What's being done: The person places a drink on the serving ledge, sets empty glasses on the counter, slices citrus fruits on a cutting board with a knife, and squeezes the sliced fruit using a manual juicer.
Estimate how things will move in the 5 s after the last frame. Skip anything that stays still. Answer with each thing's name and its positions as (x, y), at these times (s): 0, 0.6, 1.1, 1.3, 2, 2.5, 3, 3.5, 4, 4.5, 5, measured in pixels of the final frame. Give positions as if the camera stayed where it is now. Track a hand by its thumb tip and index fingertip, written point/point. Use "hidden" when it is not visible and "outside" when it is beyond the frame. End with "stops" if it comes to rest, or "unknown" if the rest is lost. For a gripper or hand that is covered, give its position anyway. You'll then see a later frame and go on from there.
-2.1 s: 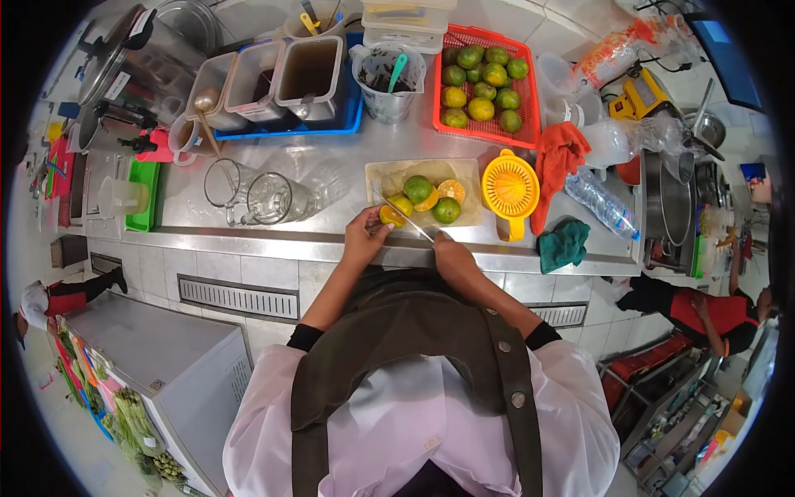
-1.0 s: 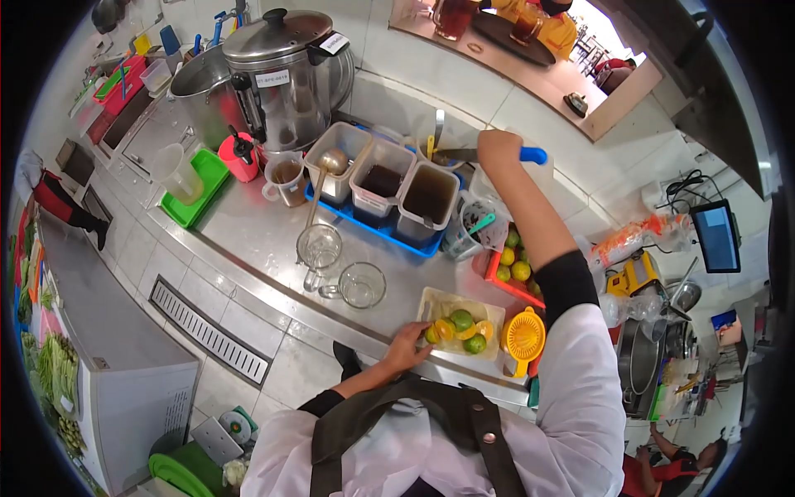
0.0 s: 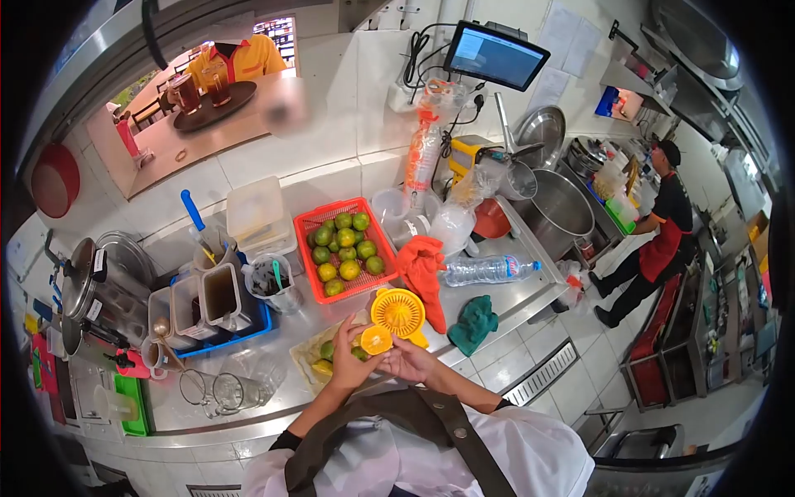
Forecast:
citrus half: (376, 339) (405, 302) (390, 309) (387, 308) hidden hidden (495, 311) hidden hidden hidden hidden
citrus half: (360, 354) (360, 354) (360, 354) (360, 354) (360, 354) (360, 354) (360, 354) (360, 354) (360, 354) (358, 357) (382, 319)
left hand: (385, 355)/(353, 317) (424, 353)/(408, 344) (418, 334)/(423, 336) (418, 334)/(424, 336) (417, 334)/(423, 337) (420, 337)/(424, 339) (414, 336)/(417, 339) stops
right hand: (393, 335)/(372, 337) (411, 314)/(403, 294) (395, 317)/(393, 306) (386, 314)/(391, 305) (386, 314)/(390, 306) (390, 318)/(398, 307) (502, 301)/(501, 303) (604, 292)/(602, 295) (466, 323)/(465, 314) (361, 346)/(345, 337) (383, 330)/(375, 308)

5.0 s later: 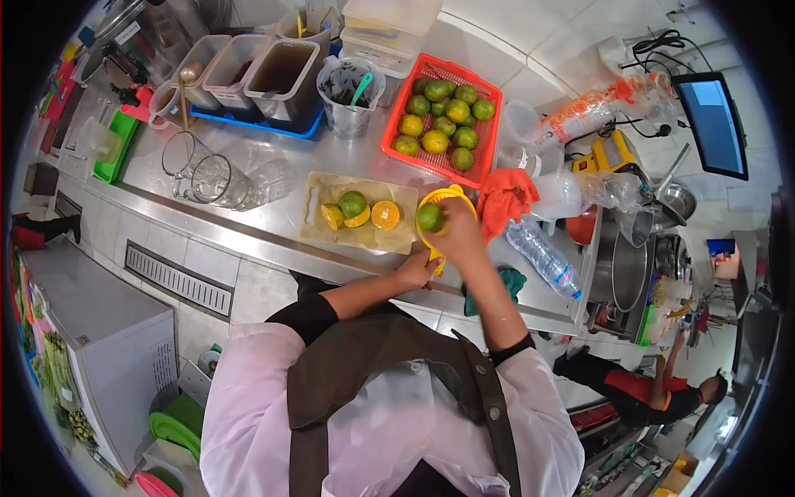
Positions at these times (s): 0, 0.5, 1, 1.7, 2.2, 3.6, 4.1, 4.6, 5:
citrus half: (431, 217) (451, 216) hidden hidden hidden (550, 324) hidden hidden hidden
right hand: (428, 233)/(438, 205) (447, 225)/(456, 214) (443, 208)/(458, 212) (434, 212)/(450, 210) (437, 208)/(456, 208) (572, 330)/(557, 320) (609, 370)/(604, 367) (459, 268)/(467, 249) (390, 225)/(387, 203)

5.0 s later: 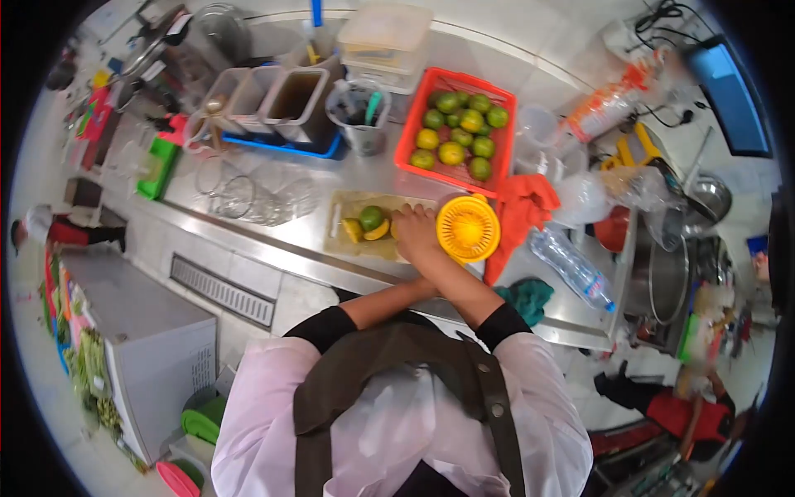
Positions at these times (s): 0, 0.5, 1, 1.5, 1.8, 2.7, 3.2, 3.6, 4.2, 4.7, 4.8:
citrus half: (397, 227) (473, 234) (472, 226) (471, 221) (475, 222) (471, 221) (479, 221) (479, 224) (598, 357) hidden hidden
right hand: (406, 236)/(402, 216) (468, 246)/(480, 221) (464, 234)/(474, 214) (458, 217)/(474, 219) (468, 208)/(481, 221) (456, 224)/(473, 220) (467, 218)/(484, 222) (468, 222)/(484, 225) (609, 357)/(599, 357) (644, 377)/(642, 380) (631, 350)/(633, 350)

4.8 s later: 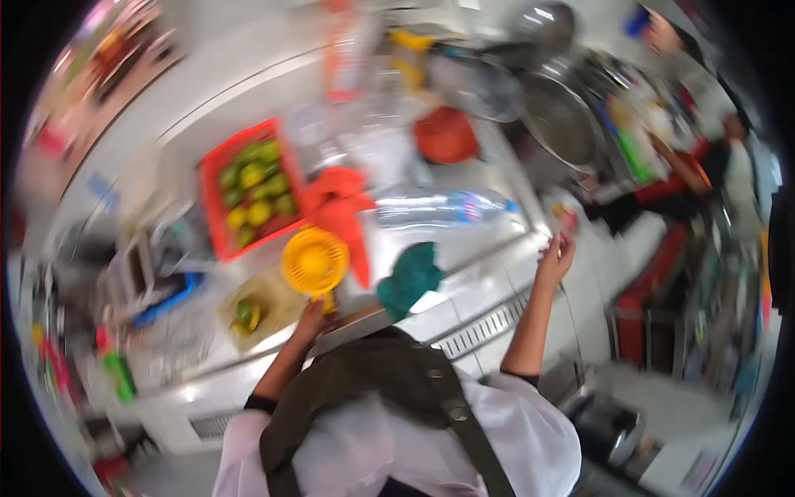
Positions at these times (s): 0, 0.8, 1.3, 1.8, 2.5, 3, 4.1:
citrus half: (244, 312) (265, 284) (282, 263) (304, 265) (303, 254) hidden hidden
left hand: (322, 295)/(332, 302) (313, 308)/(321, 308) (324, 295)/(330, 295) stops
right hand: (552, 236)/(557, 234) (251, 334)/(235, 315) (285, 280)/(271, 256) (308, 283)/(305, 259) (290, 266)/(305, 255) stops

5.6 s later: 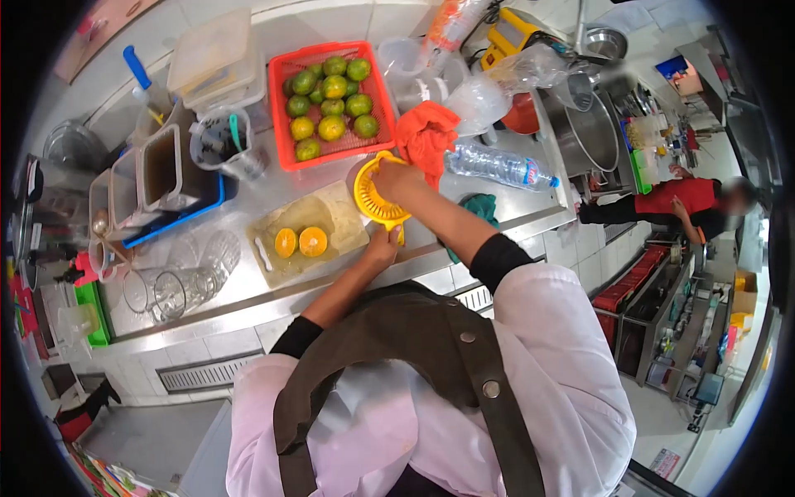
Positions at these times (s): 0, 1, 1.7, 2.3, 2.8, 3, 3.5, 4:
citrus half: (313, 241) (313, 241) (313, 241) (313, 241) (313, 241) (309, 242) (389, 187) (392, 188)
left hand: (399, 227)/(399, 229) (393, 228)/(393, 234) (382, 229)/(381, 236) (404, 229)/(406, 237) (389, 234)/(387, 236) (399, 232)/(392, 232) stops
right hand: (370, 183)/(387, 179) (534, 233)/(515, 237) (569, 260)/(559, 256) (397, 258)/(395, 245) (330, 246)/(321, 224) (310, 258)/(303, 229) (375, 198)/(389, 173) (385, 199)/(392, 178)

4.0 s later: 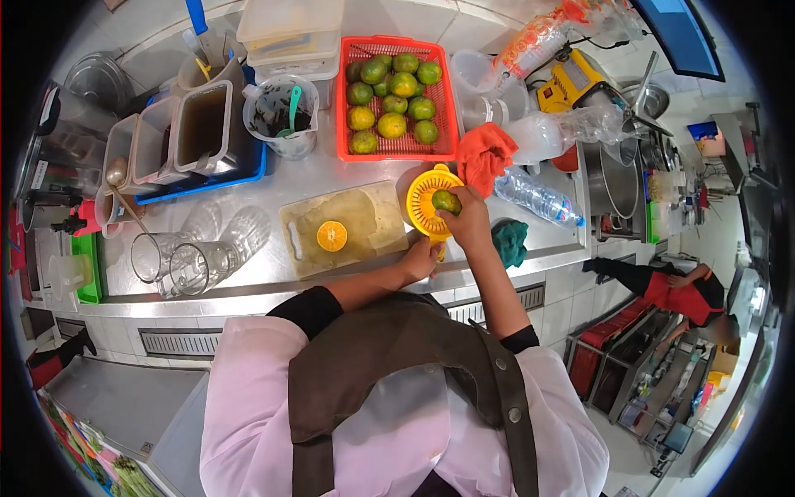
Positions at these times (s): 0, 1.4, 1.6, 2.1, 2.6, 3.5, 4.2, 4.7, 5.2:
citrus half: (332, 235) (332, 235) (332, 235) (332, 235) (332, 235) (332, 235) (332, 235) (340, 232) (455, 200)
left hand: (443, 244)/(438, 246) (441, 240)/(435, 241) (442, 242)/(435, 241) (439, 244)/(433, 242) (441, 243)/(437, 239) (433, 238)/(428, 238) (448, 255)/(445, 236) (441, 242)/(432, 228) (440, 239)/(432, 237)
right hand: (442, 212)/(453, 193) (432, 203)/(449, 196) (438, 194)/(451, 191) (430, 200)/(448, 193) (430, 196)/(448, 194) (618, 288)/(608, 278) (414, 263)/(404, 231) (349, 240)/(339, 214) (450, 214)/(459, 188)

